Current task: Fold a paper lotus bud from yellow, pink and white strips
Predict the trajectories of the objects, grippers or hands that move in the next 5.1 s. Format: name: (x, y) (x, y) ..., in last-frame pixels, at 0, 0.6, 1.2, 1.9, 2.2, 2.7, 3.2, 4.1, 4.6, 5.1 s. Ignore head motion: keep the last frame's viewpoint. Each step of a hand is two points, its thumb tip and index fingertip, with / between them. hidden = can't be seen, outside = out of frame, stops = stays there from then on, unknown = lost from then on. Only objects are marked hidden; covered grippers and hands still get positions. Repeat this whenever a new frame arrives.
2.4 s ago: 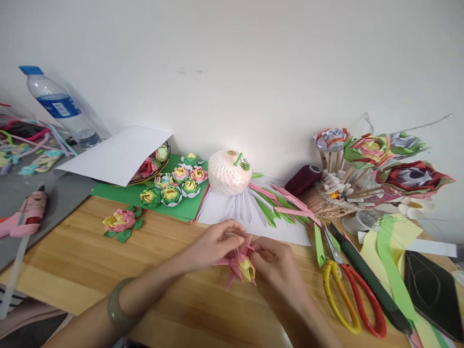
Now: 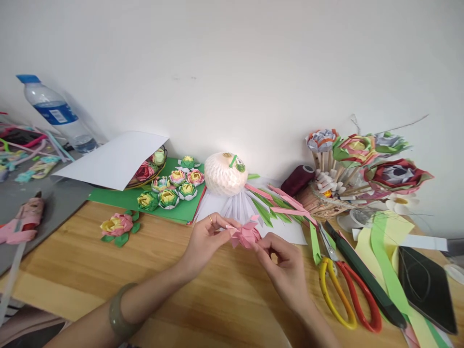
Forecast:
pink and yellow paper lotus bud: (246, 236) (245, 249) (240, 250) (242, 257) (241, 260) (241, 266) (237, 261) (237, 269) (237, 262) (243, 236)
left hand: (236, 230)/(231, 233) (238, 232)/(231, 231) (243, 241)/(241, 239) (242, 248)/(242, 249) (244, 254)/(243, 254) (243, 249)/(241, 248) (238, 245)/(239, 249) (237, 252)/(237, 256) (236, 248)/(240, 242) (231, 238)/(243, 238)
right hand: (253, 244)/(255, 258) (265, 233)/(260, 228) (250, 246)/(248, 244) (249, 251)/(250, 254) (247, 248)/(249, 256) (244, 246)/(245, 250) (246, 248)/(243, 249) (243, 255)/(243, 268) (246, 251)/(244, 258) (251, 245)/(248, 252)

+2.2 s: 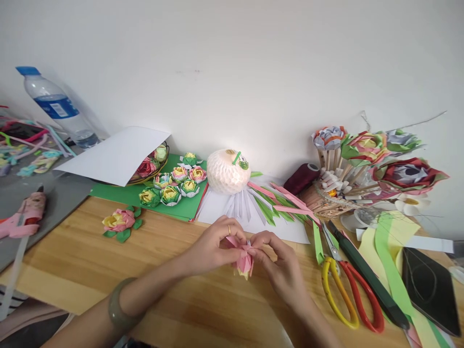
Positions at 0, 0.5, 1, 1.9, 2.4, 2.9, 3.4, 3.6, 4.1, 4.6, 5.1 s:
pink and yellow paper lotus bud: (244, 259) (244, 265) (240, 259) (239, 267) (240, 260) (246, 235) (246, 236) (246, 236) (236, 218) (243, 250) (247, 261)
left hand: (247, 253)/(246, 252) (246, 247)/(243, 246) (240, 243)/(242, 248) (240, 250)/(240, 254) (239, 246)/(243, 241) (234, 236)/(247, 237) (234, 236)/(240, 242) (233, 236)/(239, 238) (228, 226)/(226, 228) (238, 234)/(232, 235) (247, 244)/(246, 243)
right hand: (251, 247)/(252, 255) (247, 245)/(248, 248) (249, 246)/(246, 248) (246, 253)/(245, 266) (248, 249)/(246, 257) (255, 243)/(251, 250) (252, 240)/(252, 254) (252, 239)/(254, 255) (256, 239)/(260, 256) (268, 235)/(252, 231) (252, 247)/(250, 242)

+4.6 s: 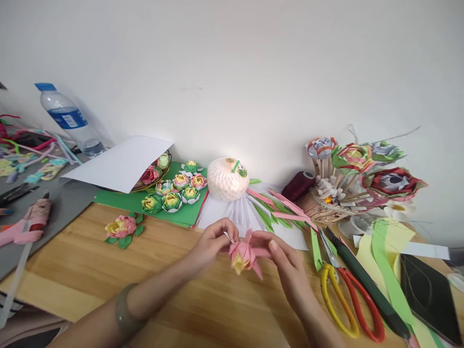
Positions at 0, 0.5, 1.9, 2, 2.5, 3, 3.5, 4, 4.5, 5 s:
pink and yellow paper lotus bud: (242, 255) (246, 266) (247, 265) (246, 271) (248, 271) (251, 256) (246, 277) (242, 271) (239, 264) (237, 265)
left hand: (237, 239)/(231, 240) (246, 249)/(245, 249) (250, 254)/(247, 252) (250, 254)/(248, 253) (249, 252)/(244, 255) (246, 258)/(251, 263) (250, 252)/(242, 255) (247, 253)/(241, 251) (245, 248)/(242, 246) (244, 252)/(240, 252)
right hand: (266, 240)/(251, 236) (251, 252)/(249, 247) (250, 250)/(256, 254) (246, 253)/(254, 256) (247, 255)/(249, 255) (255, 258)/(253, 256) (249, 256)/(254, 260) (246, 251)/(248, 253) (245, 249)/(241, 254) (244, 254)/(239, 261)

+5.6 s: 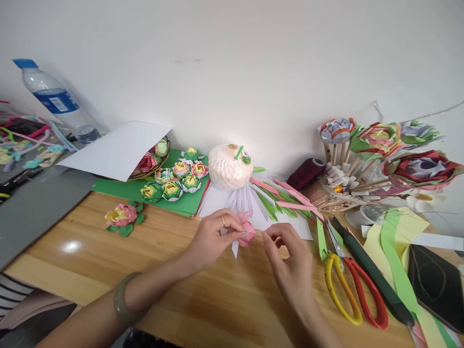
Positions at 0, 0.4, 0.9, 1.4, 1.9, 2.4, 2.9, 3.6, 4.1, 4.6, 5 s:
pink and yellow paper lotus bud: (244, 231) (244, 234) (245, 233) (241, 231) (243, 249) (251, 249) (254, 251) (238, 262) (243, 262) (239, 257) (240, 257)
left hand: (248, 234)/(245, 236) (244, 229)/(239, 232) (241, 224)/(232, 230) (235, 214)/(228, 218) (249, 231)/(245, 229) (246, 241)/(257, 241) (251, 252)/(257, 245) (252, 241)/(247, 245) (250, 242)/(246, 243) (246, 237)/(244, 240) (245, 240)/(244, 242)
right hand: (262, 234)/(259, 237) (253, 235)/(249, 247) (255, 237)/(253, 252) (276, 232)/(272, 247) (254, 237)/(249, 231) (261, 240)/(257, 232) (259, 242)/(260, 238) (255, 247)/(253, 253) (251, 243)/(250, 250) (247, 244)/(247, 249) (247, 243)/(244, 248)

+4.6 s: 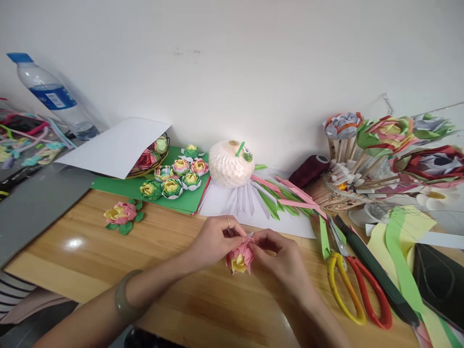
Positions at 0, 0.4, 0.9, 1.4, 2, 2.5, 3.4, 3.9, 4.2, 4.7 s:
pink and yellow paper lotus bud: (240, 256) (242, 256) (247, 254) (251, 235) (252, 237) (252, 233) (243, 253) stops
left hand: (247, 236)/(245, 240) (246, 239)/(245, 241) (248, 239)/(248, 238) (247, 234)/(250, 238) (241, 231)/(243, 235) (240, 221)/(238, 224) (249, 237)/(251, 234) (252, 241)/(243, 236) (251, 244)/(249, 241) (251, 242)/(249, 241)
right hand: (249, 243)/(248, 248) (248, 242)/(245, 247) (259, 241)/(255, 235) (262, 238)/(258, 250) (264, 238)/(267, 254) (281, 229)/(279, 243) (255, 234)/(256, 239) (251, 239)/(255, 243) (251, 242)/(255, 244) (256, 245)/(252, 244)

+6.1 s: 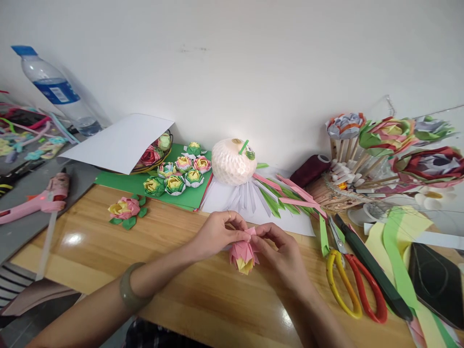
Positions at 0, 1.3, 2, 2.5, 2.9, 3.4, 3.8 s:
pink and yellow paper lotus bud: (244, 253) (247, 258) (250, 227) (254, 235) (246, 232) (248, 220) (249, 239)
left hand: (251, 236)/(247, 232) (250, 240)/(245, 240) (252, 229)/(256, 235) (251, 224)/(245, 229) (244, 216)/(240, 219) (236, 204)/(233, 211) (246, 214)/(242, 220)
right hand: (252, 236)/(250, 239) (255, 242)/(251, 242) (261, 228)/(255, 242) (264, 227)/(266, 243) (257, 232)/(260, 247) (244, 251)/(252, 260) (281, 222)/(258, 223)

